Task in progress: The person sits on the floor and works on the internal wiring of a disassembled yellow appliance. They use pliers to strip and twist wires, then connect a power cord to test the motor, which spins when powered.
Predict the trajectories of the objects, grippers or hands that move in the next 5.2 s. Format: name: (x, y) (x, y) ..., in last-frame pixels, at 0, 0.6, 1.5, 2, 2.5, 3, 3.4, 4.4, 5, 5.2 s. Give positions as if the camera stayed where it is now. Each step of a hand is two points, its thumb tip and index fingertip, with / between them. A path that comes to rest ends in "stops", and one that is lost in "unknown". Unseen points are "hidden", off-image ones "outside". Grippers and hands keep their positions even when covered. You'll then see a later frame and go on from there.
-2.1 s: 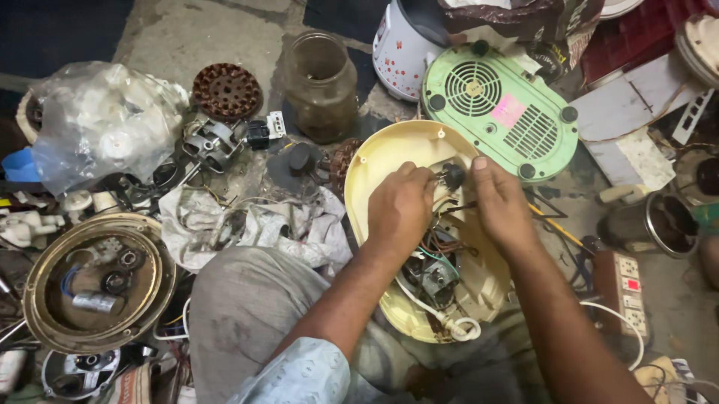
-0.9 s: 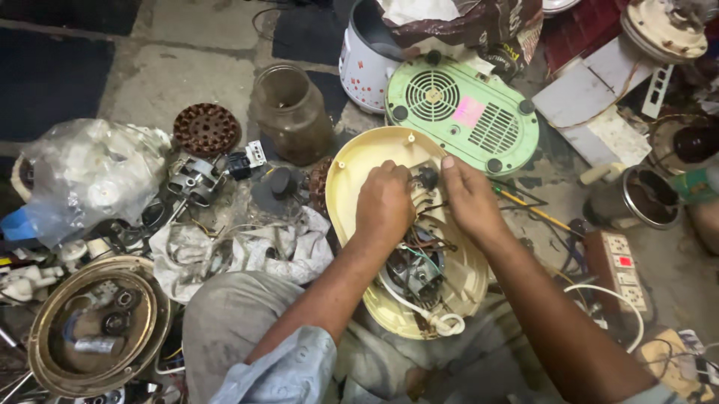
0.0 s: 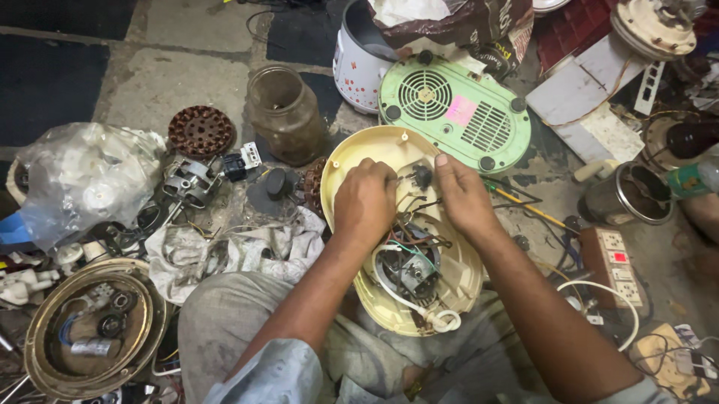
yellow appliance housing with motor and wiring: (403, 230) (392, 205) (439, 206) (413, 197) (402, 197) (400, 195) (401, 196) (405, 195) stops
red-handled pliers: hidden hidden (483, 211) (529, 167) (467, 178) (468, 181) (488, 189) hidden hidden hidden
left hand: (397, 182)/(391, 180) (399, 173)/(396, 166) (442, 177)/(443, 170) (424, 170)/(423, 161) (416, 174)/(415, 164) (418, 175)/(416, 166) (420, 175)/(416, 167) (407, 155)/(403, 151) (406, 152)/(406, 144) (407, 149)/(407, 139)
right hand: (441, 159)/(426, 169) (441, 155)/(447, 137) (472, 213)/(476, 222) (533, 198)/(537, 161) (505, 206)/(499, 178) (504, 209)/(498, 182) (504, 222)/(495, 187) (462, 210)/(467, 202) (442, 145)/(438, 129) (442, 143)/(438, 129)

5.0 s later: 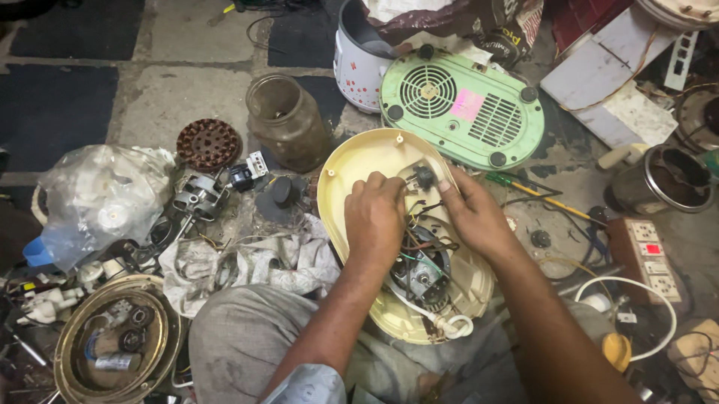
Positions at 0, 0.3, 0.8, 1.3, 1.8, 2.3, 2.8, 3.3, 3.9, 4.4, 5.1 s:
yellow appliance housing with motor and wiring: (407, 236) (407, 234) (406, 232) (407, 231) (406, 232) (407, 232) (405, 233) (392, 225) (391, 223) (391, 224) (406, 241)
left hand: (403, 195)/(402, 186) (404, 191)/(403, 181) (404, 187)/(401, 180) (404, 186)/(401, 183) (403, 186)/(400, 183) (402, 188)/(400, 184) (399, 187)/(395, 184) (385, 181)/(383, 172) (382, 182)/(383, 171) (383, 183)/(385, 174) (401, 193)/(396, 194)
right hand: (442, 184)/(438, 164) (442, 182)/(438, 163) (440, 180)/(438, 162) (440, 180)/(436, 160) (442, 180)/(437, 163) (441, 181)/(434, 165) (442, 184)/(437, 167) (430, 179)/(425, 159) (427, 178)/(424, 157) (428, 179)/(425, 160) (445, 193)/(439, 172)

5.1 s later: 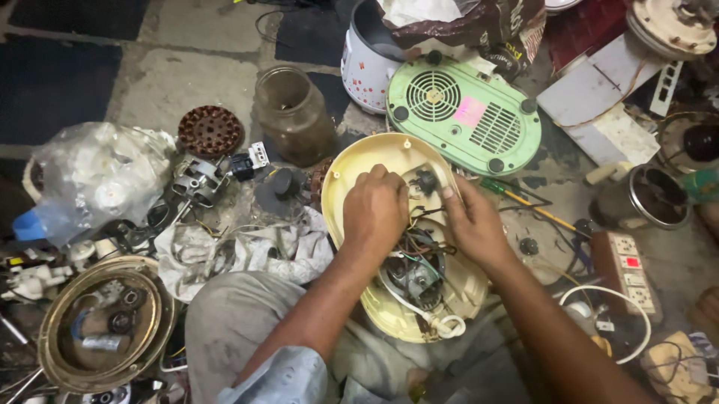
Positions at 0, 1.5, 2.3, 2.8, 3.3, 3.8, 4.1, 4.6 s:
left hand: (406, 190)/(401, 190) (396, 188)/(393, 186) (375, 203)/(383, 185) (386, 211)/(389, 195) (403, 190)/(402, 185) (405, 190)/(405, 183) (400, 190)/(398, 184) (398, 186)/(396, 182)

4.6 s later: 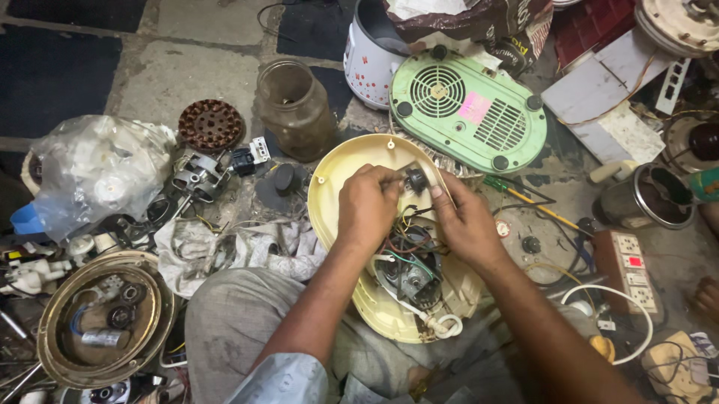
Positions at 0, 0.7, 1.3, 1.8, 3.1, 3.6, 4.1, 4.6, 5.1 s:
yellow appliance housing with motor and wiring: (397, 238) (413, 240) (415, 236) (414, 236) (418, 237) (417, 236) (414, 236) (410, 238) (407, 234)
left hand: (398, 183)/(396, 179) (423, 223)/(426, 207) (431, 218)/(435, 208) (422, 201)/(416, 196) (427, 193)/(425, 194) (425, 202)/(425, 199) (422, 198)/(419, 196) (416, 197)/(413, 196) (420, 199)/(413, 193)
right hand: (434, 190)/(429, 171) (451, 193)/(446, 176) (456, 190)/(451, 173) (454, 189)/(450, 172) (459, 192)/(455, 173) (457, 192)/(454, 176) (455, 191)/(451, 172) (451, 193)/(447, 173) (449, 189)/(446, 170)

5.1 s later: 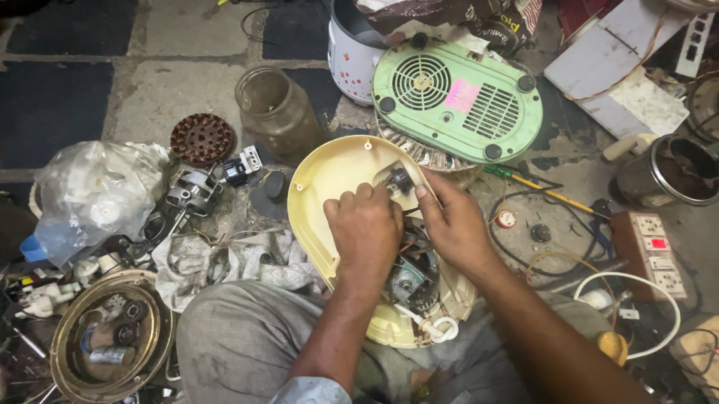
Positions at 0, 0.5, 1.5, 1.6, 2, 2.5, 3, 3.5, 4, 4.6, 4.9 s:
yellow appliance housing with motor and wiring: (381, 241) (388, 239) (393, 252) (393, 254) (390, 248) (392, 241) stops
left hand: (393, 202)/(384, 196) (392, 197)/(391, 202) (410, 263)/(426, 242) (422, 269)/(420, 250) (390, 239)/(391, 235) (397, 229)/(399, 220) (386, 224)/(392, 212) (390, 224)/(401, 213) (400, 227)/(409, 224) (386, 217)/(388, 212) (394, 210)/(399, 197)
right hand: (420, 190)/(418, 169) (427, 190)/(425, 168) (435, 199)/(429, 178) (435, 200)/(429, 180) (432, 199)/(428, 177) (433, 190)/(432, 170) (431, 189)/(427, 172) (429, 189)/(428, 170) (430, 191)/(426, 172) stops

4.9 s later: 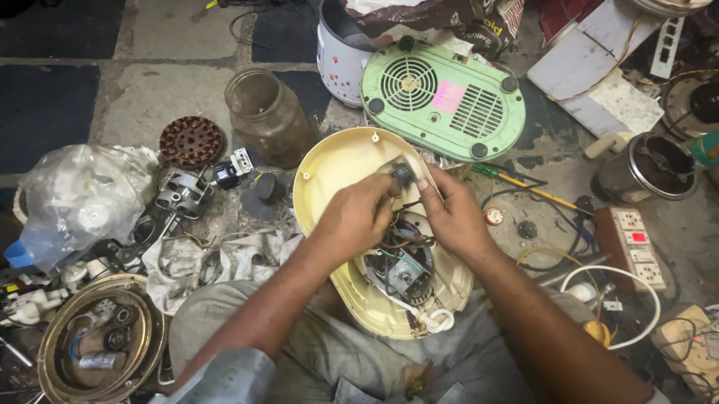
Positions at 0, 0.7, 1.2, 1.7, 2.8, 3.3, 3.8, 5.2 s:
yellow appliance housing with motor and wiring: (383, 233) (383, 231) (384, 229) (388, 229) (351, 264) (369, 246) (363, 245) (350, 245)
left hand: (390, 202)/(394, 190) (389, 200)/(393, 192) (392, 195)/(393, 189) (395, 193)/(400, 185) (277, 243)/(282, 226) (311, 199)/(319, 190) (304, 195)/(315, 192) (291, 196)/(291, 195)
right hand: (420, 183)/(415, 165) (421, 183)/(419, 164) (423, 179)/(419, 161) (425, 178)/(421, 163) (401, 207)/(400, 195) (505, 230)/(505, 212) (496, 208)/(498, 202) (522, 218)/(530, 192)

